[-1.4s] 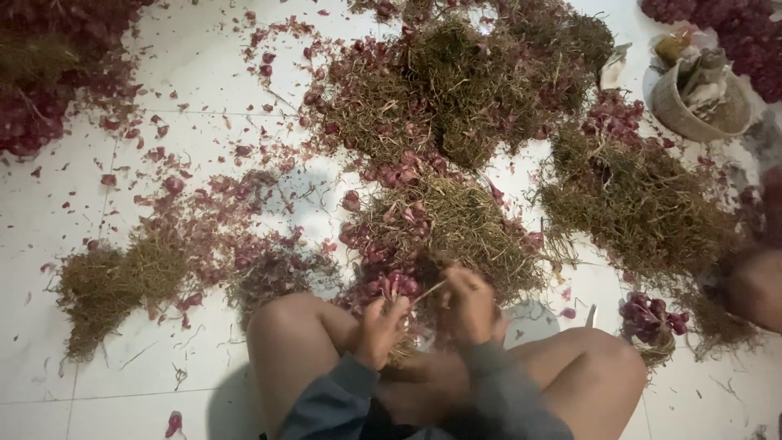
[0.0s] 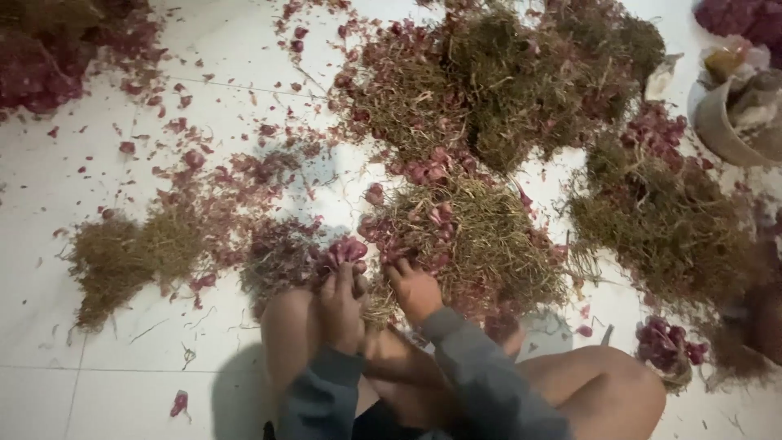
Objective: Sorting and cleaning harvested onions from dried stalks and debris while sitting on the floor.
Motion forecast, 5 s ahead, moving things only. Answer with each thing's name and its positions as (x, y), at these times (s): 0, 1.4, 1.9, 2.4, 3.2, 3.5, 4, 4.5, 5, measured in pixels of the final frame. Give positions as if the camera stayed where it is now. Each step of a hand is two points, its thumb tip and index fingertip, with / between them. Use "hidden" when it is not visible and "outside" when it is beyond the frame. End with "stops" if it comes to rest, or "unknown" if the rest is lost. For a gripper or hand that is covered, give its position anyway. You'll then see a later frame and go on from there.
bunch of red onions with dried stalks: (348, 257) (378, 266) (402, 281) (408, 282) (399, 274) (400, 282) (399, 273) (375, 263) (337, 254)
left hand: (344, 262)/(361, 270) (375, 278)/(389, 281) (413, 287)/(411, 304) (405, 296)/(412, 298) (396, 286)/(406, 288) (406, 291)/(419, 295) (390, 282)/(414, 287) (373, 276)/(388, 275) (324, 258)/(343, 269)
right hand: (395, 283)/(390, 271) (496, 261)/(477, 252) (423, 288)/(417, 297) (470, 278)/(469, 273) (468, 303)/(458, 304) (452, 273)/(447, 267) (411, 314)/(409, 299) (409, 336)/(407, 308) (433, 299)/(444, 286)

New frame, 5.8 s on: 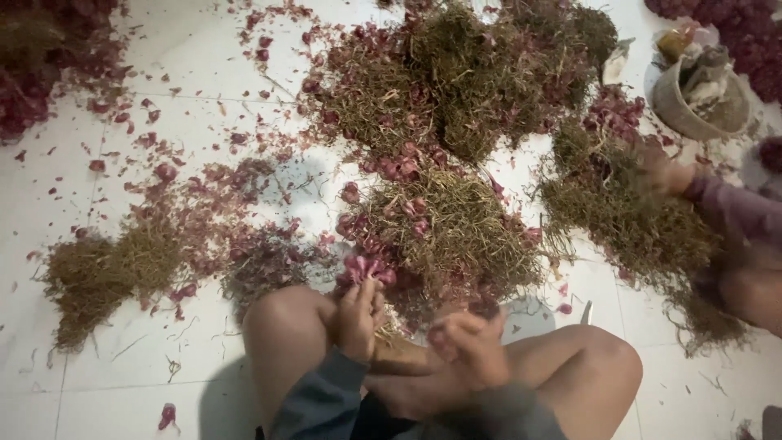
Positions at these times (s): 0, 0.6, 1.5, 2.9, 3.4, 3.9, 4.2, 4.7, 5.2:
bunch of red onions with dried stalks: (367, 273) (370, 273) (371, 268) (319, 251) (326, 254) (360, 265) (374, 271) (384, 276) (386, 277)
single red onion with stalk: hidden hidden hidden (467, 298) (539, 285) (471, 287) (448, 295) (434, 293) (415, 291)
left hand: (373, 279)/(382, 288) (384, 287)/(386, 287) (367, 279)/(385, 280) (316, 257)/(332, 264) (325, 260)/(342, 269) (359, 270)/(370, 283) (383, 278)/(389, 290) (394, 284)/(403, 299) (394, 285)/(402, 298)
right hand: (447, 330)/(443, 311) (383, 265)/(390, 270) (388, 307)/(381, 291) (460, 301)/(455, 280) (520, 302)/(537, 257) (460, 302)/(468, 258) (433, 311)/(441, 292) (424, 300)/(437, 316) (432, 306)/(431, 291)

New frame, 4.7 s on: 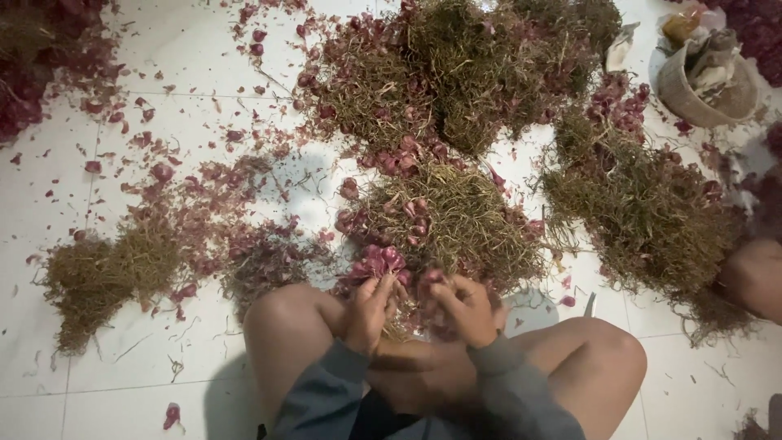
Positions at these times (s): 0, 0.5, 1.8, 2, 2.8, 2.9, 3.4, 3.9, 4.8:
bunch of red onions with dried stalks: (380, 266) (382, 267) (376, 265) (375, 265) (380, 266) (380, 265) (377, 266) (320, 240) (332, 243)
single red onion with stalk: (431, 281) (413, 280) hidden hidden hidden hidden hidden hidden hidden
left hand: (390, 274)/(400, 289) (391, 275)/(399, 288) (386, 279)/(396, 277) (387, 279)/(395, 282) (394, 279)/(398, 281) (396, 283)/(398, 281) (380, 281)/(397, 279) (317, 248)/(323, 245) (331, 256)/(349, 258)
right hand: (421, 289)/(435, 305) (430, 295)/(428, 280) (401, 319)/(395, 295) (407, 317)/(420, 284) (400, 279)/(399, 273) (398, 283)/(397, 278) (390, 302)/(389, 287) (417, 299)/(410, 291) (424, 245)/(423, 221)

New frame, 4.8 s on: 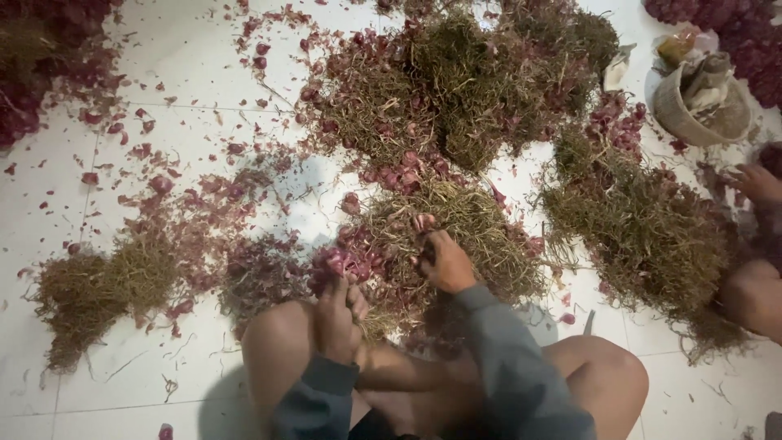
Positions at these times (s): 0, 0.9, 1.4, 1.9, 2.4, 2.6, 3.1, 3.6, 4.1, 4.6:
bunch of red onions with dried stalks: (338, 265) (347, 267) (345, 266) (346, 269) (347, 268) (354, 268) (371, 279) (375, 284) stops
left hand: (337, 278)/(355, 280) (343, 277)/(358, 281) (345, 277)/(362, 282) (345, 279)/(360, 286) (344, 274)/(355, 281) (354, 275)/(365, 282) (384, 279)/(385, 276) (388, 290)/(401, 299) (386, 289)/(394, 305) (377, 286)/(385, 305)
right hand: (427, 264)/(426, 240) (503, 215)/(506, 203) (643, 219)/(660, 190) unknown

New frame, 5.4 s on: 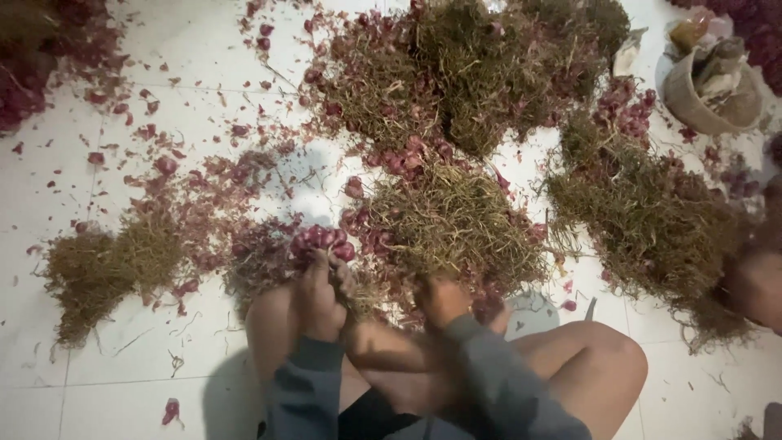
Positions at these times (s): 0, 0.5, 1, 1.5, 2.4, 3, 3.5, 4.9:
bunch of red onions with dried stalks: (321, 247) (322, 248) (319, 245) (360, 250) (374, 256) (372, 255) (378, 257) (367, 254)
left hand: (312, 251)/(331, 264) (310, 249)/(331, 261) (309, 246)/(329, 257) (370, 251)/(380, 265) (391, 260)/(392, 276) (388, 258)/(384, 275) (394, 265)/(389, 279) (371, 263)/(375, 286)
right hand: (418, 290)/(427, 284) (506, 254)/(516, 243) (383, 254)/(378, 236) (392, 276)/(393, 253) (399, 265)/(400, 272) (404, 273)/(410, 251) (398, 277)/(393, 271) (406, 290)/(402, 295)

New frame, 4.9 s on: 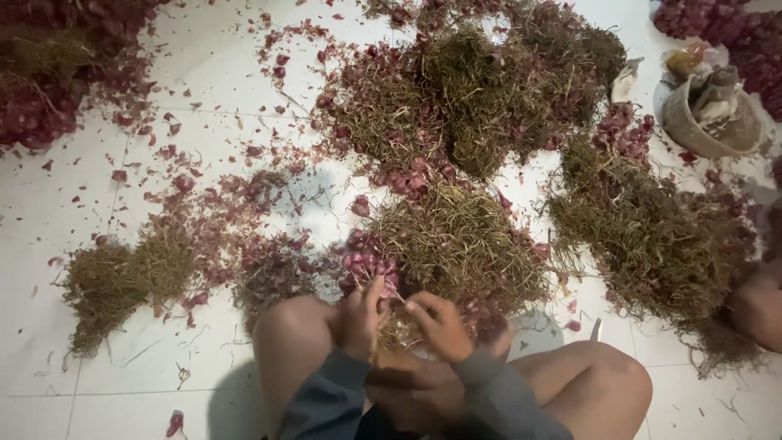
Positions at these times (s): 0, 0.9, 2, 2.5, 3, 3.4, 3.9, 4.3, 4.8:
bunch of red onions with dried stalks: (370, 271) (377, 272) (386, 277) (386, 279) (387, 277) (383, 277) (385, 278) stops
left hand: (374, 280)/(378, 303) (377, 282)/(393, 292) (401, 289)/(405, 305) stops
right hand: (408, 307)/(404, 312) (383, 307)/(387, 281) (409, 278)/(407, 273) (414, 274)/(412, 272) (404, 288)/(410, 277) (406, 296)/(404, 284) (406, 282)/(410, 283) (420, 270)/(422, 270) (415, 299)/(415, 291)

